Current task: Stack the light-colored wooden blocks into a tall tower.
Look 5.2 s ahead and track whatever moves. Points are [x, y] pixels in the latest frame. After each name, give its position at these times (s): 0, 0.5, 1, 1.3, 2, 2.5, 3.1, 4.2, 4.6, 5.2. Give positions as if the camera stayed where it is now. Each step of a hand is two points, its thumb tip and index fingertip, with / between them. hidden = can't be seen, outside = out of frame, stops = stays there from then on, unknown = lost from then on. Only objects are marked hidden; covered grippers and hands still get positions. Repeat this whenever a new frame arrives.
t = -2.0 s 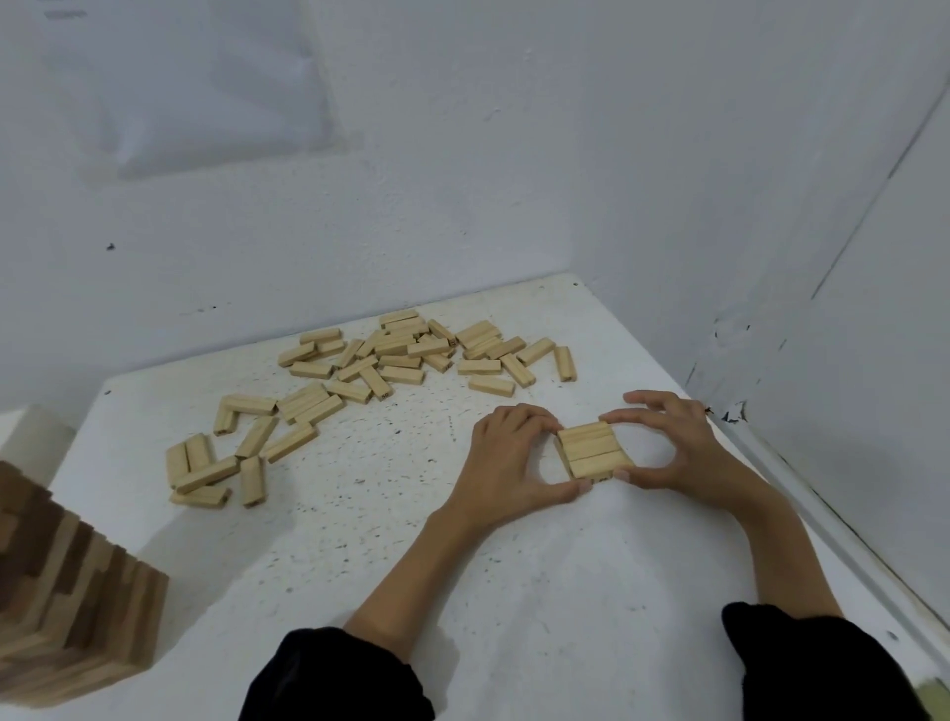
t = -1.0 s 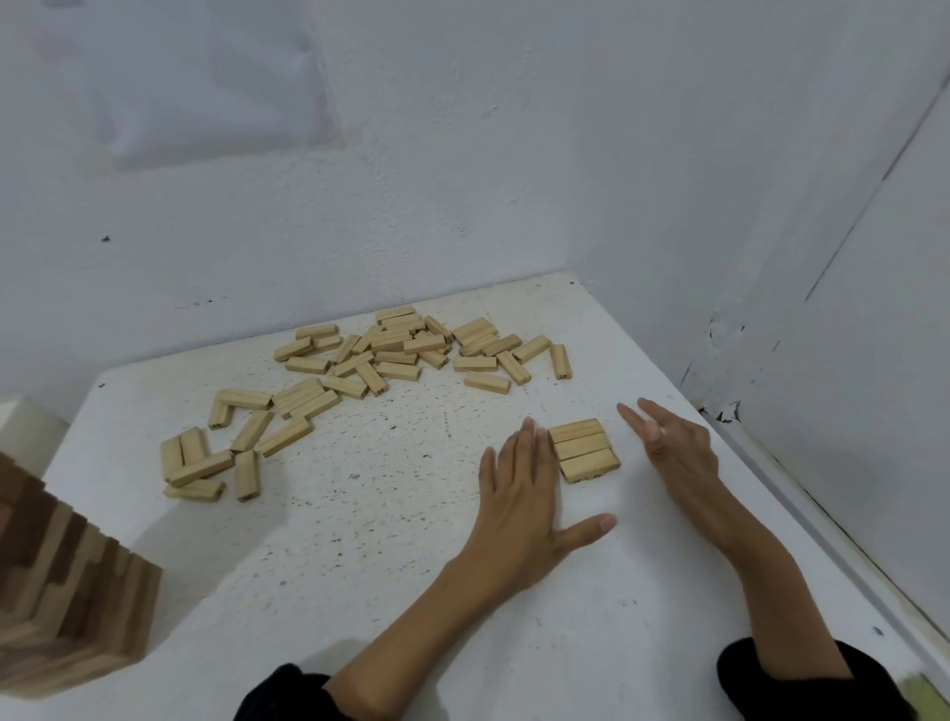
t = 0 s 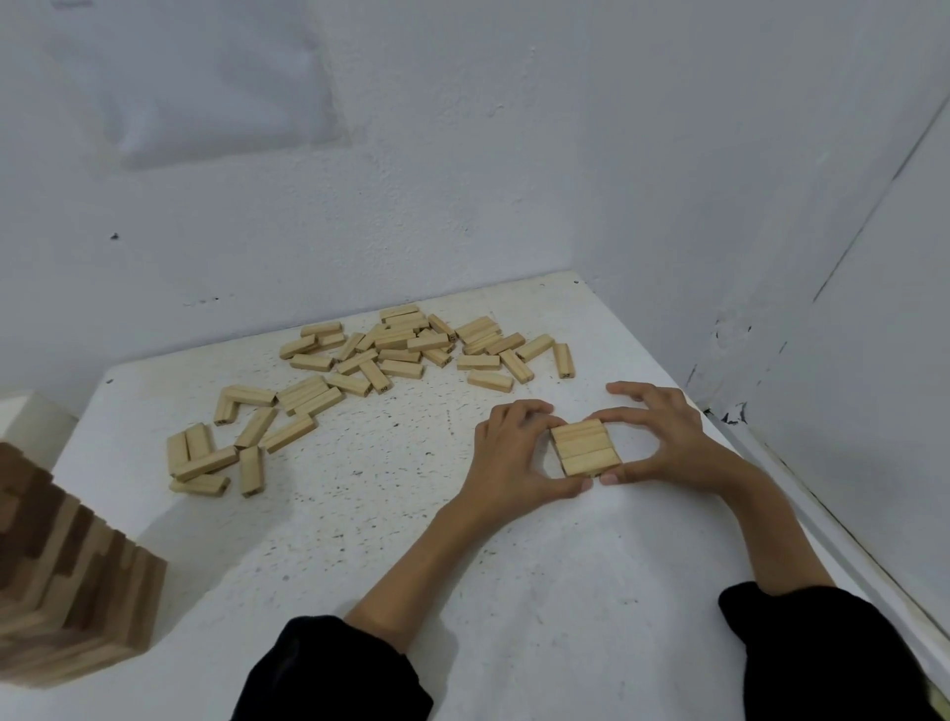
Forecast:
light wooden block: [490, 381] [490, 381] [490, 381] [490, 381] [490, 381] [490, 381] [490, 381] [490, 381] [482, 381] [470, 383]
left hand: [599, 482]/[571, 421] [601, 480]/[574, 422] [621, 543]/[545, 431] [631, 533]/[560, 430] [619, 515]/[540, 411] [580, 483]/[553, 420] [584, 481]/[558, 422] [332, 430]/[305, 405] [311, 438]/[302, 406] [289, 451]/[306, 404]
right hand: [605, 484]/[584, 417] [614, 487]/[589, 419] [647, 534]/[638, 417] [653, 530]/[643, 420] [606, 477]/[605, 397] [609, 482]/[588, 416] [616, 475]/[588, 410] [423, 415]/[434, 373] [469, 408]/[455, 378] [469, 379]/[485, 347]

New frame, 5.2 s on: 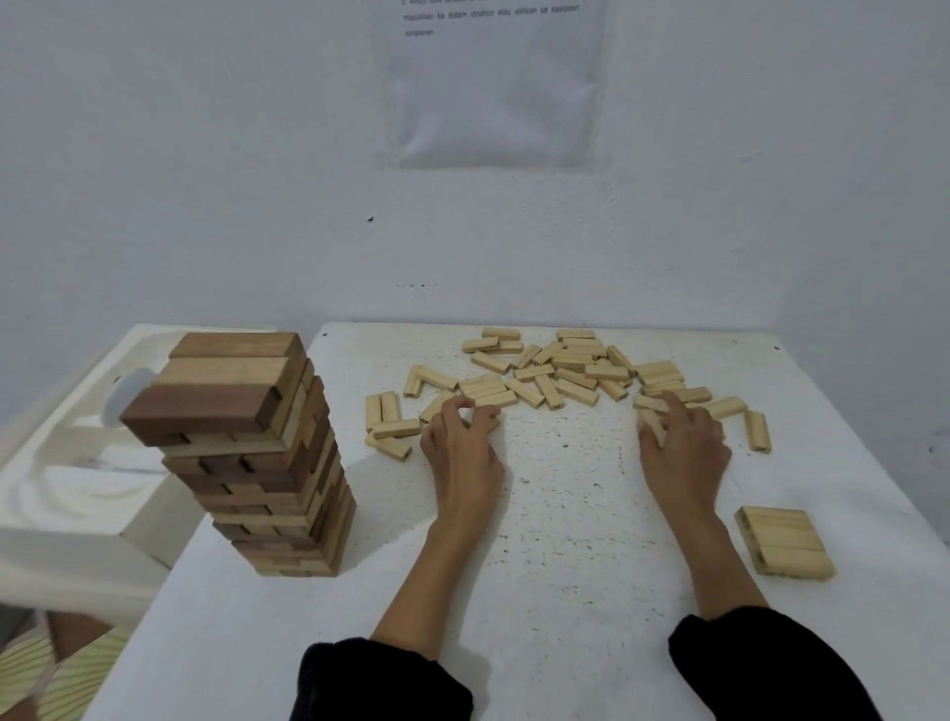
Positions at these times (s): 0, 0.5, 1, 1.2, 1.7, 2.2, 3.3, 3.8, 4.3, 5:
light wooden block: [487, 413] [487, 415] [497, 447] [502, 465] [540, 525] [533, 534] [537, 528] [538, 528] [543, 530] hidden
light wooden block: [652, 403] [633, 422] [578, 495] [551, 527] [560, 530] [552, 542] [556, 529] [557, 529] [560, 531] hidden
light wooden block: [653, 427] [645, 441] [605, 518] [589, 543] [605, 523] [588, 533] [578, 533] stops
light wooden block: hidden hidden [435, 442] [440, 443] [447, 467] stops
left hand: [464, 440]/[486, 401] [469, 438]/[491, 411] [496, 447]/[508, 427] [510, 465]/[520, 444] [533, 494]/[550, 488] [547, 583]/[557, 492] [560, 559]/[558, 495] [559, 560]/[559, 495] [571, 522]/[574, 493] [578, 551]/[577, 535]
right hand: [645, 422]/[669, 394] [631, 433]/[639, 412] [580, 512]/[574, 483] [559, 540]/[538, 504] [604, 534]/[594, 512] [578, 568]/[577, 506] [574, 566]/[573, 492] [577, 564]/[574, 491] [627, 501]/[612, 484] [554, 478]/[525, 477]

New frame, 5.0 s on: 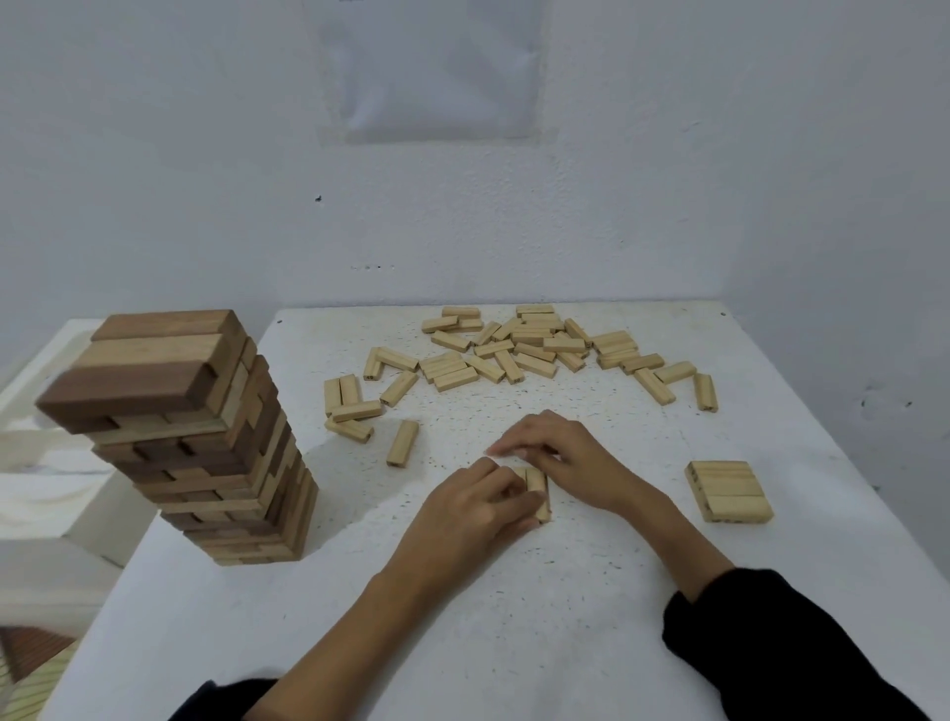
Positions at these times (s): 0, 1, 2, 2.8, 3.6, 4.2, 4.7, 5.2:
light wooden block: hidden [531, 524] [530, 513] [527, 515] [511, 494] [513, 500] [651, 474] [717, 474]
light wooden block: hidden [527, 502] [526, 494] [524, 494] [529, 497] [531, 500] [672, 477] [737, 476]
light wooden block: [539, 492] [514, 482] [520, 478] [523, 476] [550, 502] [551, 501] [695, 480] [764, 480]
left hand: [539, 514]/[538, 500] [488, 488]/[507, 456] [525, 525]/[500, 449] [541, 544]/[494, 448] [527, 539]/[509, 475] [530, 532]/[534, 466] [682, 512]/[668, 442] [750, 507]/[728, 447]
right hand: [515, 447]/[487, 448] [560, 493]/[564, 442] [536, 509]/[539, 459] [532, 515]/[550, 470] [562, 485]/[554, 454] [535, 532]/[529, 467] [681, 514]/[670, 444] [757, 515]/[731, 445]

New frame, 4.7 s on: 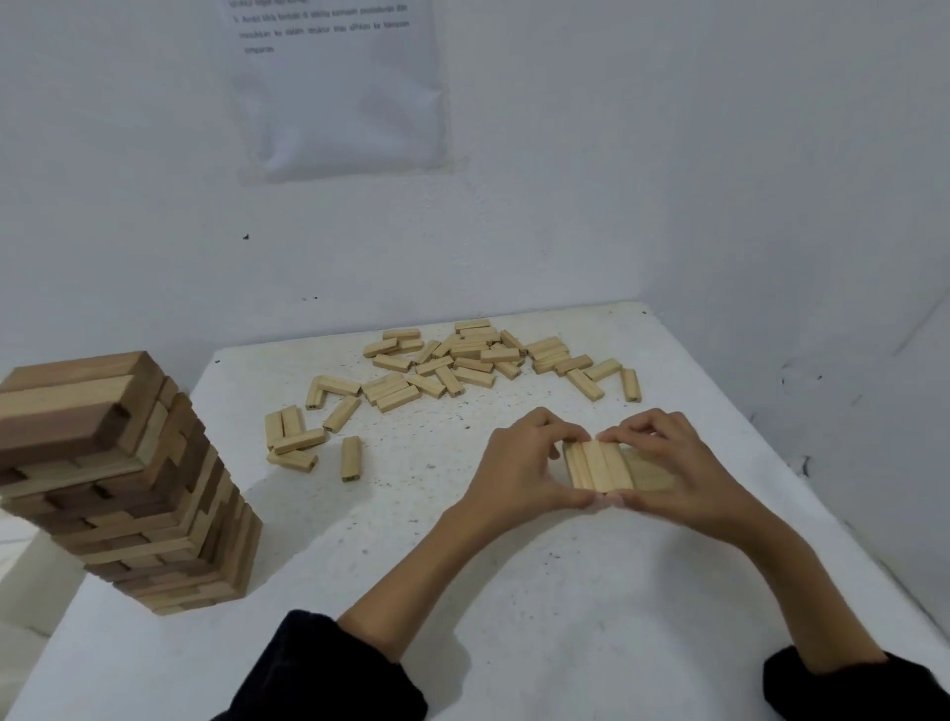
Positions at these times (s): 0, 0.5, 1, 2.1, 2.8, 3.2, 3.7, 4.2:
light wooden block: [579, 465] [640, 458] [636, 460] stops
light wooden block: [598, 465] [658, 457] stops
light wooden block: [616, 465] [678, 457] stops
light wooden block: [585, 385] [585, 385] [585, 385] [590, 388] [566, 402] [472, 442] [447, 492] [450, 496]
light wooden block: [603, 369] [603, 369] [603, 369] [603, 369] [616, 367] [530, 442] [490, 492] [482, 493]
light wooden block: [631, 385] [631, 385] [631, 385] [634, 379] [644, 369] [561, 423] [524, 480] [520, 493]
left hand: [609, 496]/[593, 434] [670, 485]/[649, 433] [670, 490]/[642, 432] [597, 400]/[588, 371] [561, 407]/[571, 391] [475, 441]/[484, 425] [432, 486]/[474, 481] [461, 522]/[457, 458]
right hand: [605, 497]/[593, 435] [672, 490]/[649, 430] [669, 493]/[647, 432] [606, 394]/[613, 345] [612, 382]/[609, 361] [525, 448]/[511, 429] [491, 510]/[479, 465] [505, 524]/[506, 463]

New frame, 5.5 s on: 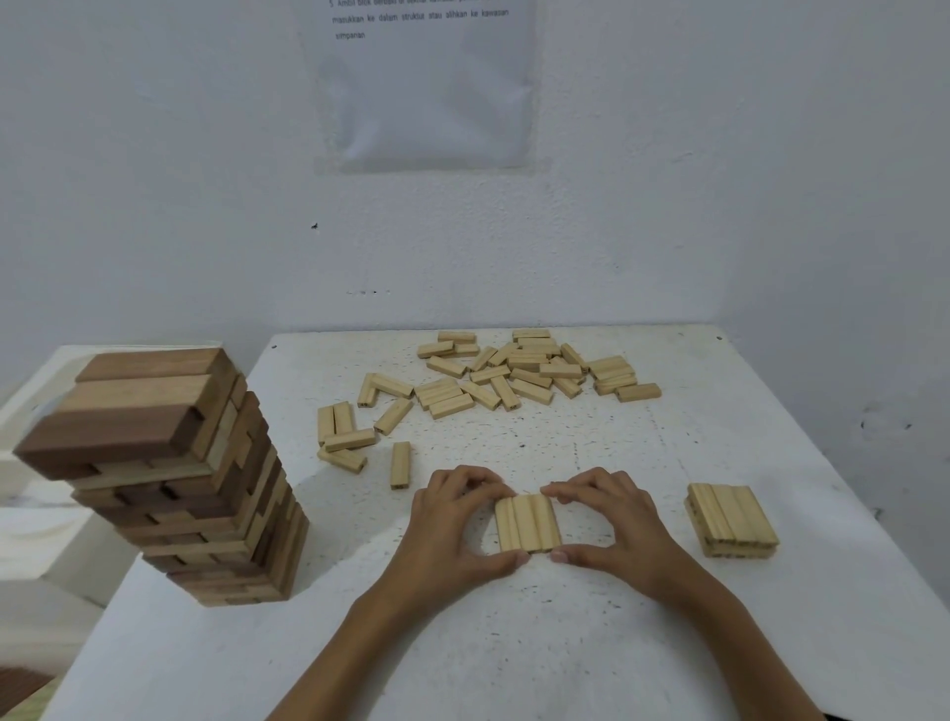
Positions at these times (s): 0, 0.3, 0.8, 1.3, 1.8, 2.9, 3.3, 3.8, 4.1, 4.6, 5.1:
light wooden block: [508, 525] [507, 527] [510, 526] [531, 535] [549, 543] [537, 556] [539, 558] [540, 560] [540, 558] [542, 567] [642, 545]
light wooden block: [527, 523] [528, 525] [529, 526] [534, 524] [538, 522] [534, 536] [534, 536] [535, 538] [536, 538] [538, 547] [634, 521]
light wooden block: [546, 522] [548, 520] [549, 523] [545, 521] [523, 508] [516, 517] [530, 517] [532, 516] [532, 518] [533, 528] [623, 500]
left hand: [532, 558]/[525, 492] [535, 563]/[525, 488] [541, 525]/[541, 493] [541, 551]/[555, 538] [520, 549]/[540, 546] [534, 577]/[522, 488] [553, 613]/[501, 482] [555, 641]/[491, 497] [561, 642]/[500, 493] [537, 585]/[530, 508] [627, 558]/[607, 485]
right hand: [549, 555]/[536, 487] [544, 562]/[531, 482] [579, 505]/[557, 480] [545, 482]/[518, 475] [570, 500]/[530, 497] [538, 591]/[531, 484] [534, 555]/[567, 494] [536, 566]/[572, 523] [538, 588]/[564, 487] [546, 597]/[533, 518] [648, 564]/[631, 486]

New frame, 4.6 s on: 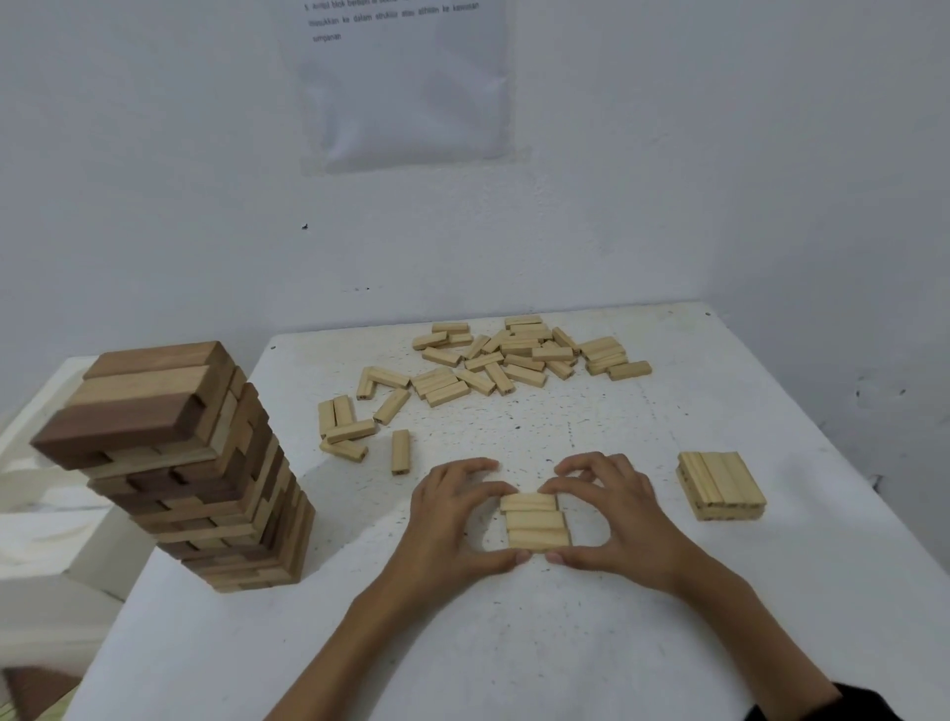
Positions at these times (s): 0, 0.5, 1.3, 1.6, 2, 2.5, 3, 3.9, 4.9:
light wooden block: [539, 538] [633, 511] [736, 487] [740, 489] [739, 489] [737, 492] stops
light wooden block: [534, 520] [624, 489] [727, 470] stops
light wooden block: [528, 502] [613, 470] [716, 454] stops
left hand: [535, 555]/[526, 485] [619, 524]/[598, 457] [740, 498]/[698, 443] [724, 442]/[669, 417] [697, 449]/[725, 476] [716, 421]/[675, 435] [542, 372]/[550, 353] [511, 384]/[466, 356] [503, 382]/[455, 362]
right hand: [543, 565]/[529, 494] [639, 529]/[620, 457] [734, 502]/[720, 439] [821, 417]/[768, 396] [789, 423]/[721, 417] [795, 422]/[722, 407] [641, 363]/[634, 340] [519, 387]/[531, 376] [530, 388]/[528, 373]

